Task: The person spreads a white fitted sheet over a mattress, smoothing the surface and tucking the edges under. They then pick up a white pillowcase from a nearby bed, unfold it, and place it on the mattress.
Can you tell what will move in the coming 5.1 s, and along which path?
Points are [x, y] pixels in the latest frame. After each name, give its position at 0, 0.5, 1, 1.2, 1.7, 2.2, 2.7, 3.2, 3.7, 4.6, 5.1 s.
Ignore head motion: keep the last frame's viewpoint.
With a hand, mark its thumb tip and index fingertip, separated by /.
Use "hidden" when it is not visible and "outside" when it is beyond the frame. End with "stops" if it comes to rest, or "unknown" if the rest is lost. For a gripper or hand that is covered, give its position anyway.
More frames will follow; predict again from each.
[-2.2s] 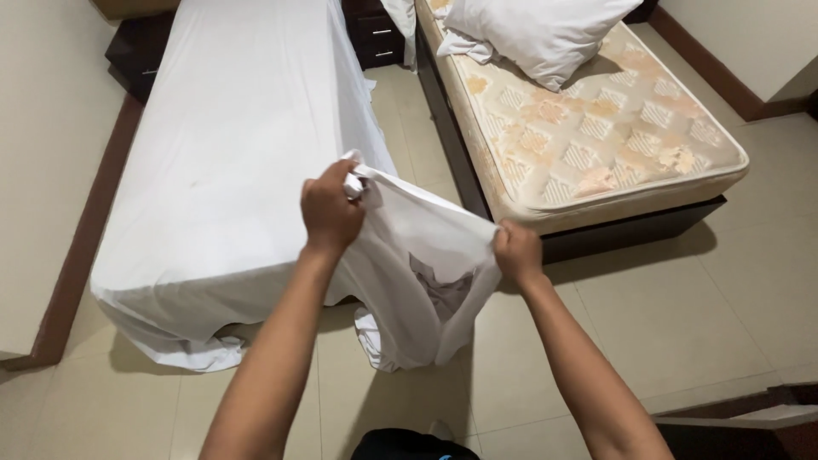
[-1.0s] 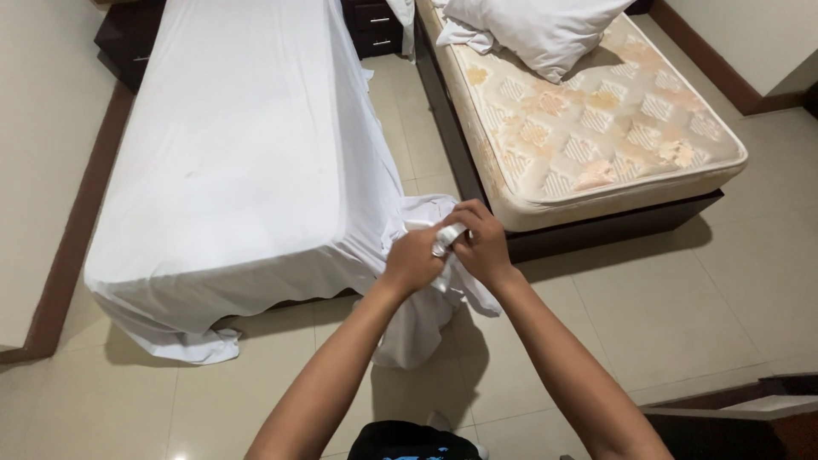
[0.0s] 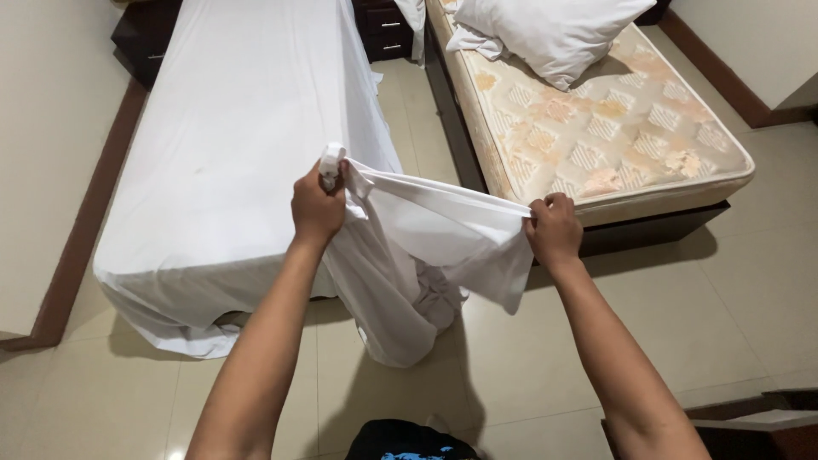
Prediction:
white bed sheet: [412, 262] [416, 274] [404, 276] [392, 271] [396, 283] [403, 280] [398, 285] [404, 293] [407, 278] [399, 253] [404, 257]
left hand: [345, 163]/[344, 168] [445, 221]/[422, 192] [389, 197]/[384, 188] [349, 164]/[340, 163] [400, 213]/[378, 170] [384, 196]/[368, 182] [348, 185]/[358, 180] [424, 248]/[404, 227] [405, 203]/[397, 192] [324, 146]/[317, 135] [317, 158]/[308, 151]
right hand: [528, 219]/[533, 214] [456, 195]/[446, 199] [427, 234]/[432, 184] [425, 256]/[430, 241] [405, 194]/[400, 187] [434, 245]/[420, 203] [380, 271]/[379, 229] [444, 226]/[446, 233] [476, 215]/[470, 207] [478, 236]/[474, 228] [537, 210]/[530, 201]

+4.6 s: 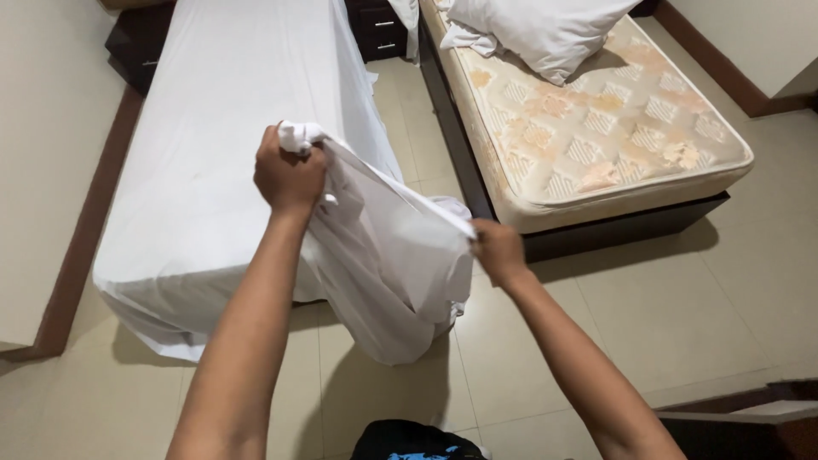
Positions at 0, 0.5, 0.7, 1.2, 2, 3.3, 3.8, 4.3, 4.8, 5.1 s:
white bed sheet: [390, 256] [395, 260] [414, 288] [423, 302] [369, 300] [125, 262] [46, 249] [23, 246] [24, 266] [27, 249]
left hand: [311, 149]/[304, 139] [305, 162]/[296, 155] [417, 223]/[414, 193] [413, 253]/[408, 233] [344, 251]/[342, 247] [9, 182]/[9, 163] [86, 231]/[75, 203] [6, 187]/[21, 178] [5, 238]/[19, 223] [26, 247]/[39, 222]
right hand: [469, 237]/[465, 229] [528, 210]/[520, 201] [443, 272]/[444, 212] [479, 274]/[466, 262] [356, 306]/[345, 264] [84, 212]/[95, 203] [56, 174]/[47, 144] [28, 216]/outside [23, 243]/[19, 223] outside

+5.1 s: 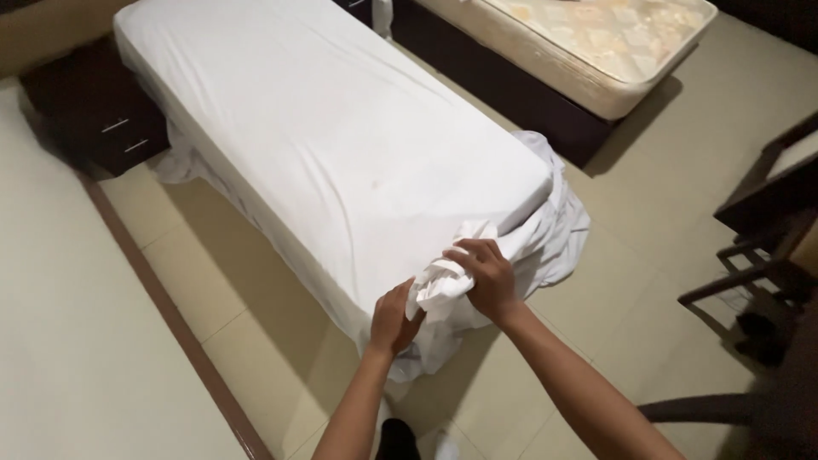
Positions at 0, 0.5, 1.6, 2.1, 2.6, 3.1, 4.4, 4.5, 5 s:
white bed sheet: [498, 275] [439, 281] [341, 177] [259, 90] [175, 18] outside [177, 0] [201, 10] [237, 39]
left hand: [424, 303]/[411, 274] [356, 246]/[358, 233] [206, 110]/[216, 104] [142, 38]/[134, 4] outside outside [90, 27]/[94, 31] [104, 45]/[108, 49] [156, 87]/[162, 68]
right hand: [456, 266]/[447, 252] [368, 261]/[367, 218] [250, 152]/[241, 149] [183, 57]/[178, 47] outside outside outside [163, 26]/[171, 9] [185, 97]/[200, 85]

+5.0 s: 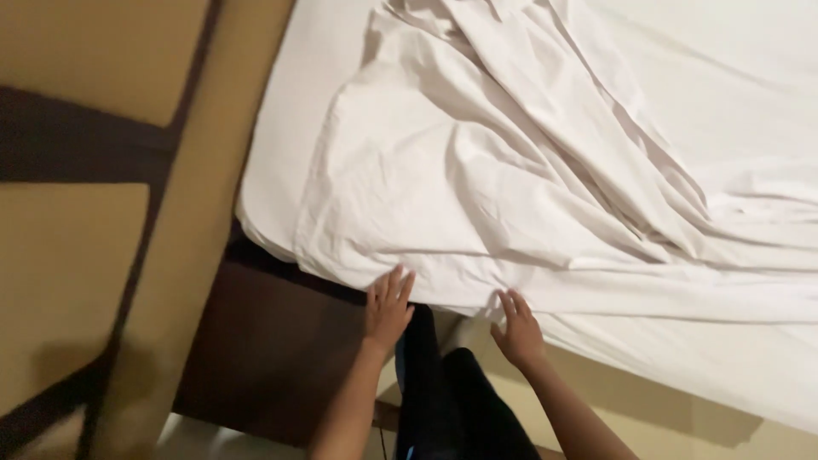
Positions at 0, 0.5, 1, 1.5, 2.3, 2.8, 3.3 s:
white bed sheet: [550, 192] [576, 214] [572, 231] [538, 232] [544, 261] [507, 225] [452, 180]
left hand: [412, 307]/[411, 271] [391, 282]/[395, 273] [385, 305]/[384, 304] [391, 295]/[377, 292] [428, 363]/[422, 320] [343, 316]/[351, 310] [169, 245]/[168, 235]
right hand: [493, 326]/[501, 291] [493, 351]/[505, 319] [465, 339]/[471, 315] [435, 336]/[443, 309] [449, 351]/[455, 354] [425, 349]/[431, 333] [395, 297]/[391, 274]

